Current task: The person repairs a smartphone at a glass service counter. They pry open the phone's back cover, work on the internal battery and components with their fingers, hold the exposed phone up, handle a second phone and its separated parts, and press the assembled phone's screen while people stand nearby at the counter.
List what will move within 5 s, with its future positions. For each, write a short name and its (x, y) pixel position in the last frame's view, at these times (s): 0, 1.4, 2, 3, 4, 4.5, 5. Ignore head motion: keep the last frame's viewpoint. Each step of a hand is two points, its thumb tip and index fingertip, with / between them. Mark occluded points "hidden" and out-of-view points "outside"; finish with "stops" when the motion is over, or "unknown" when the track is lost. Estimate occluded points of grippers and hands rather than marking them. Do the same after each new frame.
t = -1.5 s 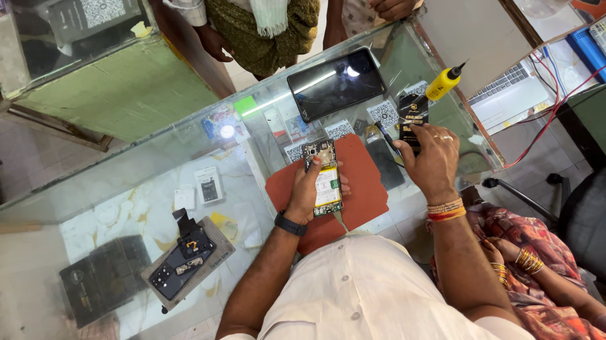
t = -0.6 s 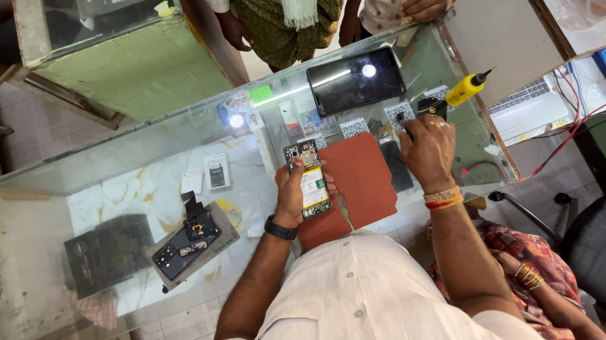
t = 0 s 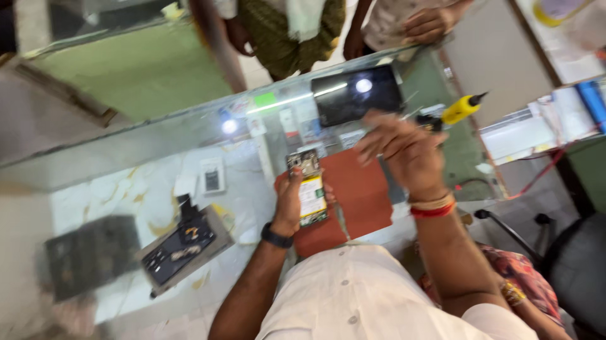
opened smartphone with exposed battery: (308, 188) (321, 171) (326, 173) (349, 204) (315, 235) (309, 218) (317, 201)
left hand: (296, 167)/(322, 170) (301, 149)/(337, 151) (309, 151)/(336, 155) (351, 199)/(357, 192) (290, 207)/(319, 193) (278, 194)/(325, 186) (287, 176)/(332, 171)
right hand: (440, 135)/(368, 116) (373, 209)/(374, 207) (432, 236)/(377, 221) (381, 271)/(381, 246) (324, 275)/(336, 263) (352, 258)/(374, 241) (388, 214)/(400, 210)

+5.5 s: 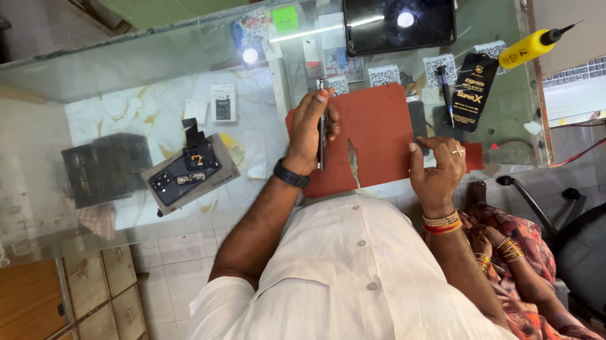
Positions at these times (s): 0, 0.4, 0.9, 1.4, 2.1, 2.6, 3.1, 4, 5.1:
opened smartphone with exposed battery: (321, 126) (329, 121) (335, 129) (326, 138) stops
black tablet in rugged case: (400, 23) (400, 23) (400, 23) (400, 23) (400, 23) (400, 23) (394, 14) (392, 12) (390, 85)
left hand: (319, 93)/(335, 91) (343, 102)/(331, 96) (343, 123)/(315, 95) (289, 137)/(278, 121) (287, 134)/(277, 137) stops
right hand: (411, 141)/(420, 141) (381, 151)/(391, 142) (354, 146)/(353, 140) (345, 151)/(345, 146) (393, 107)/(391, 108) (418, 92)/(422, 95) outside outside (411, 127)/(431, 111)

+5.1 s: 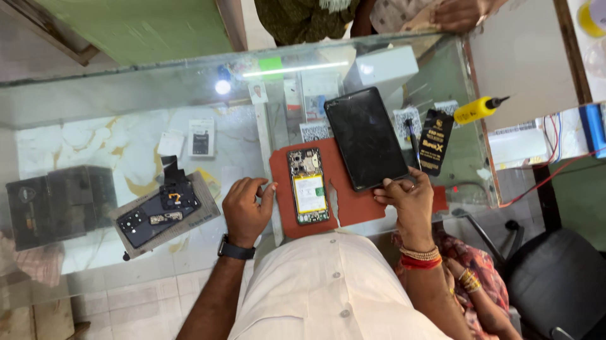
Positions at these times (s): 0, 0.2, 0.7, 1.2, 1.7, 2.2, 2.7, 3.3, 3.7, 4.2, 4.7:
black tablet in rugged case: (366, 139) (365, 141) (365, 141) (365, 141) (365, 141) (364, 138) (406, 133) (405, 138) (413, 140) (398, 148) (376, 136)
left hand: (273, 185)/(266, 184) (273, 185)/(262, 174) (276, 171)/(259, 155) (278, 168)/(266, 160) (277, 169)/(266, 163) (277, 170)/(268, 164) (279, 172)/(270, 165) (279, 171)/(270, 163) (278, 171)/(269, 164) (279, 175)/(270, 167) (278, 175)/(268, 168)
right hand: (388, 180)/(404, 166) (394, 183)/(413, 170) (371, 191)/(410, 166) (355, 188)/(374, 164) (341, 184)/(383, 143) (340, 163)/(387, 117) (453, 158)/(401, 117) (457, 154)/(399, 115) (461, 156)/(404, 117) (405, 152)/(398, 121) (381, 128)/(397, 94)

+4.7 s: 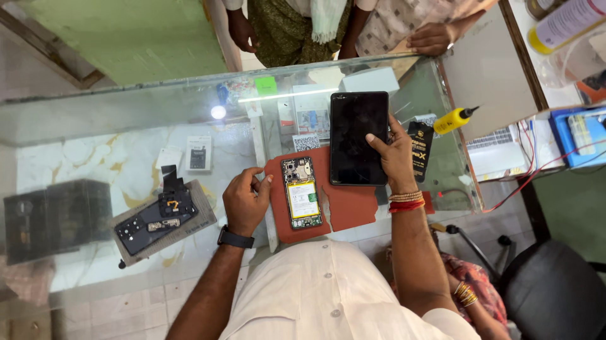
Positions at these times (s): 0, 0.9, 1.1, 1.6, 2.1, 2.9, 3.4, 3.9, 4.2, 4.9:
black tablet in rugged case: (360, 139) (352, 124) stops
left hand: (271, 177)/(262, 171) (274, 173)/(266, 167) (274, 172)/(265, 166) (264, 171)/(260, 171) (264, 171)/(257, 174) (265, 171)/(257, 174) (264, 171)/(255, 174) (259, 174)/(252, 177) (260, 172)/(252, 177) (270, 171)/(255, 191)
right hand: (364, 132)/(377, 102) (356, 118)/(373, 97) (362, 116)/(375, 100) (338, 174)/(354, 150) (344, 174)/(370, 152) (336, 179)/(357, 142) (340, 181)/(352, 166) (331, 189)/(349, 203) (332, 185)/(350, 200) (382, 156)/(393, 177)

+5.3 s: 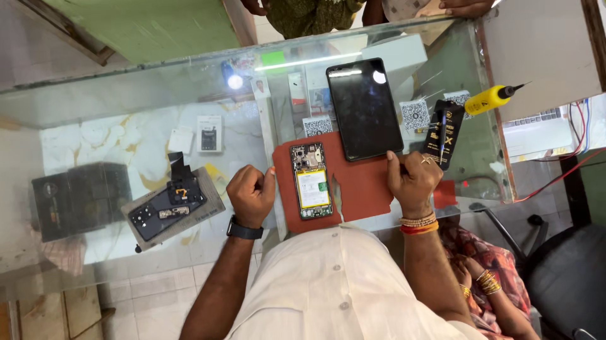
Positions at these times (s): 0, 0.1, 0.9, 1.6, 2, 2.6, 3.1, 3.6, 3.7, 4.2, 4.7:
left hand: (271, 167)/(259, 185) (269, 168)/(258, 183) (275, 174)/(266, 181) (265, 174)/(268, 174) (270, 181)/(257, 195) (274, 178)/(256, 193) (279, 177)/(260, 198) (278, 174)/(263, 190) (278, 173)/(263, 188) (275, 171)/(262, 185) (273, 168)/(261, 180)
right hand: (389, 148)/(402, 169) (374, 155)/(392, 167) (354, 185)/(377, 188) (341, 217)/(358, 205) (365, 183)/(385, 189) (419, 169)/(426, 169) (414, 168)/(419, 174) (390, 165)/(396, 168) (374, 167)/(384, 161) (344, 140)/(376, 96) (343, 141)/(368, 104)

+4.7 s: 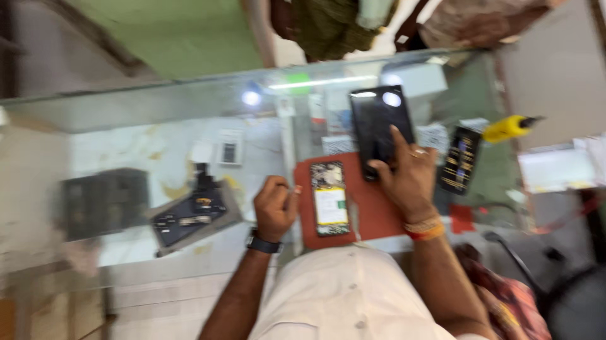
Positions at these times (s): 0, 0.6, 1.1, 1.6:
right hand: (368, 163)/(394, 129) (348, 164)/(379, 120) (357, 160)/(380, 124) (353, 159)/(375, 122)

